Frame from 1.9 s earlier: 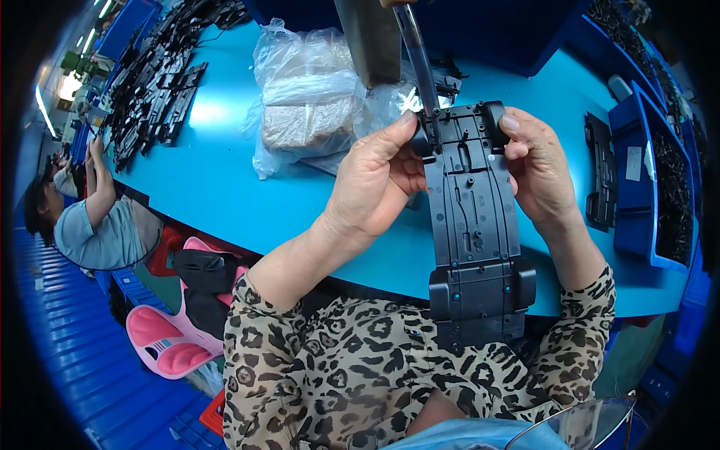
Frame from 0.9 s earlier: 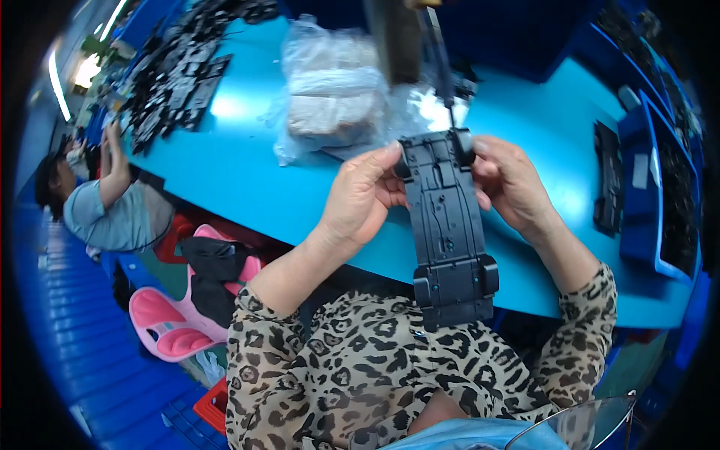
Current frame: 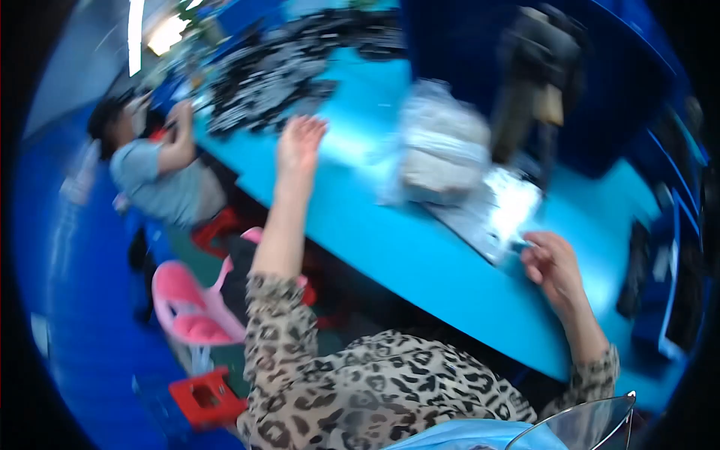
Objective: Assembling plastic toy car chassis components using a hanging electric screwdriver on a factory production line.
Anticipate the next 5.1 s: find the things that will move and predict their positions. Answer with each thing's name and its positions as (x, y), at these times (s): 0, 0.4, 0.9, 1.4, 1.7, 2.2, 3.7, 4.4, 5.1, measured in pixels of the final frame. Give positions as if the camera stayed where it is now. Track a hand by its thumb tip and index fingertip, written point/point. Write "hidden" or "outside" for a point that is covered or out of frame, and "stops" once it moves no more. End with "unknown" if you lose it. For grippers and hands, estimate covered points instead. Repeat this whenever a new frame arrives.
black toy car chassis: (633, 268) (643, 250) (612, 253) (524, 304) (518, 285) (514, 282) (519, 293) stops
small black plastic axle piece: hidden hidden hidden hidden hidden (525, 169) (520, 246) stops
left hand: (298, 119)/(306, 119) (365, 190)/(387, 194) (492, 262)/(500, 272) (517, 279)/(538, 274) (502, 266)/(510, 246) (498, 247)/(504, 239) (516, 273)/(514, 244) (515, 277)/(516, 245) (515, 282)/(515, 244)
right hand: (540, 235)/(529, 238) (611, 267)/(628, 253) (592, 294)/(615, 265) (543, 320)/(541, 298) (552, 232)/(545, 208) (536, 177)/(536, 169) (536, 260)/(533, 245) (535, 262)/(530, 248) (526, 264)/(530, 251)

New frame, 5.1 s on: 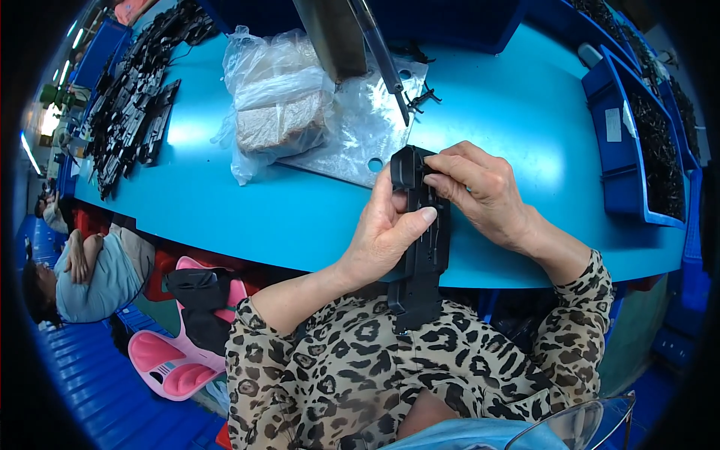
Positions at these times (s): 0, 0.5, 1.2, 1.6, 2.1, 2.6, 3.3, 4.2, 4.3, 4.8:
small black plastic axle piece: (421, 169) (418, 170) (415, 172) (415, 172) (415, 176) (415, 179) (413, 180) (411, 181) (411, 181) hidden
left hand: (430, 211)/(416, 162) (428, 211)/(415, 162) (425, 211)/(412, 164) (426, 209)/(414, 164) (412, 197)/(414, 175) (403, 188)/(407, 183) (400, 188)/(409, 182) (400, 187)/(407, 182) (399, 188)/(408, 181) (409, 182)/(411, 173)
right hand: (437, 183)/(436, 166) (435, 186)/(429, 161) (433, 186)/(424, 160) (432, 188)/(428, 162) (430, 196)/(419, 173) (443, 186)/(435, 172) (444, 195)/(434, 174) (441, 198)/(433, 174) (441, 197)/(435, 176) (434, 215)/(433, 176)

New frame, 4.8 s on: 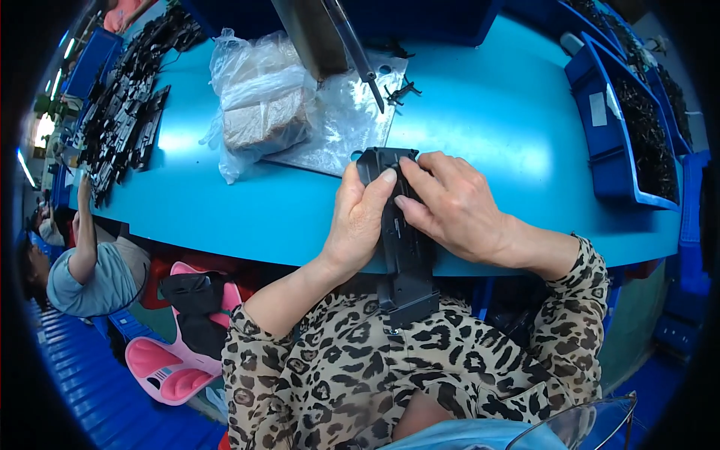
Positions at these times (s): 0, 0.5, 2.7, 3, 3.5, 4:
black toy car chassis: (405, 236) (435, 207) (407, 212) stops
left hand: (389, 171)/(392, 163) (392, 168)/(379, 145) (327, 143)/(354, 150) unknown
right hand: (416, 202)/(413, 164) (435, 149)/(422, 146) (408, 119)/(423, 137) stops

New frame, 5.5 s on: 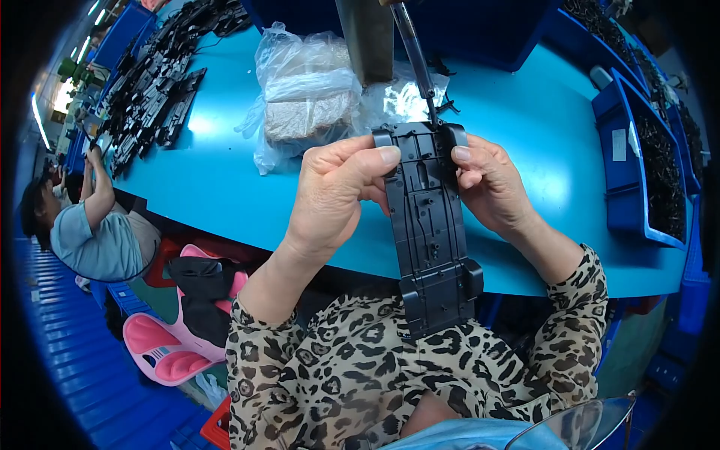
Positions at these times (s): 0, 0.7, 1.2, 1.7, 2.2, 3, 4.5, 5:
black toy car chassis: (428, 225) (423, 221) (415, 207) (415, 201) (414, 198) (418, 198) stops
left hand: (393, 154)/(410, 155) (376, 140)/(392, 151) (365, 118)/(373, 125) (364, 110)/(370, 118) (363, 108)/(370, 116) (363, 107)/(379, 115) (369, 105)/(385, 117) (371, 107)/(386, 117)
right hand: (460, 148)/(441, 150) (454, 139)/(459, 151) (450, 120)/(445, 131) (449, 117)/(439, 119) (450, 112)/(442, 118) (453, 113)/(443, 115) (460, 112)/(455, 117) (460, 113)/(456, 115)

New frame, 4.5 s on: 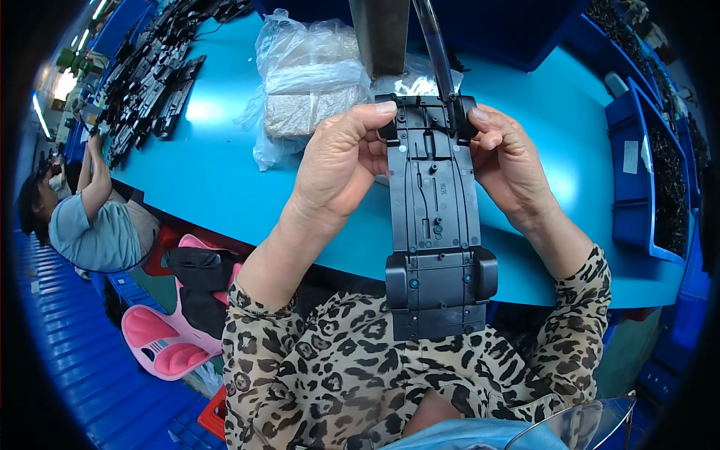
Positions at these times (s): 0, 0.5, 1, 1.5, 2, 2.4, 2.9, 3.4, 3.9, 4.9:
black toy car chassis: (434, 207) (434, 208) (436, 207) (478, 227) (483, 231) stops
left hand: (382, 102)/(398, 116) (383, 104)/(398, 115) (381, 117)/(401, 122) (420, 149)/(444, 160) (422, 139)/(449, 154) (422, 136)/(451, 150) (421, 138)/(450, 152) (423, 139)/(451, 152) (428, 139)/(455, 156) (435, 143)/(457, 161)
right hand: (479, 115)/(473, 119) (480, 116)/(474, 118) (475, 115)/(466, 122) (499, 141)/(502, 155) (513, 137)/(518, 156) (513, 137)/(520, 155) (514, 140)/(520, 157) (519, 139)/(526, 160) (519, 139)/(523, 156) (517, 141)/(517, 155)

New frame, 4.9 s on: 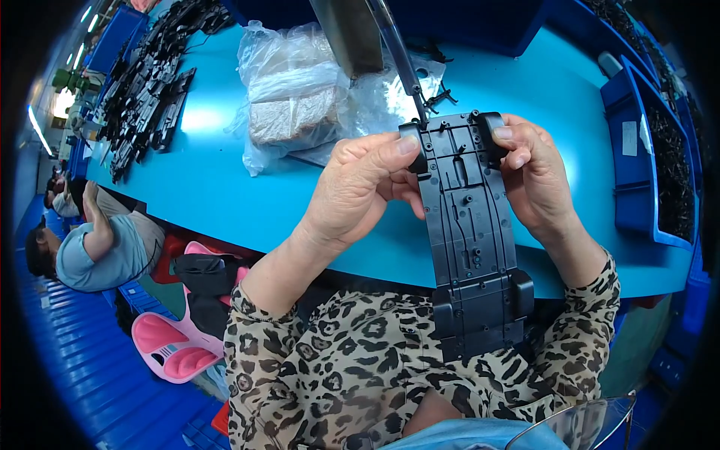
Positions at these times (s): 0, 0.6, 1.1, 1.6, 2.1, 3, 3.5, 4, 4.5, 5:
black toy car chassis: (469, 229) (463, 221) (462, 204) (465, 201) (464, 200) (466, 202) (469, 203) (471, 203) (462, 205) (456, 207)
left hand: (407, 139)/(436, 156) (396, 134)/(424, 150) (384, 106)/(415, 115) (384, 103)/(416, 111) (385, 101)/(415, 111) (387, 100)/(417, 110) (390, 101)/(420, 112) (390, 101)/(418, 115) (386, 113)/(416, 125) (383, 123)/(415, 137)
right hand: (500, 130)/(501, 145) (488, 124)/(490, 138) (487, 99)/(495, 123) (489, 94)/(502, 121) (490, 94)/(502, 121) (490, 94)/(500, 116) (493, 93)/(505, 112) (493, 93)/(504, 113) (480, 103)/(483, 118) (473, 110)/(479, 123)

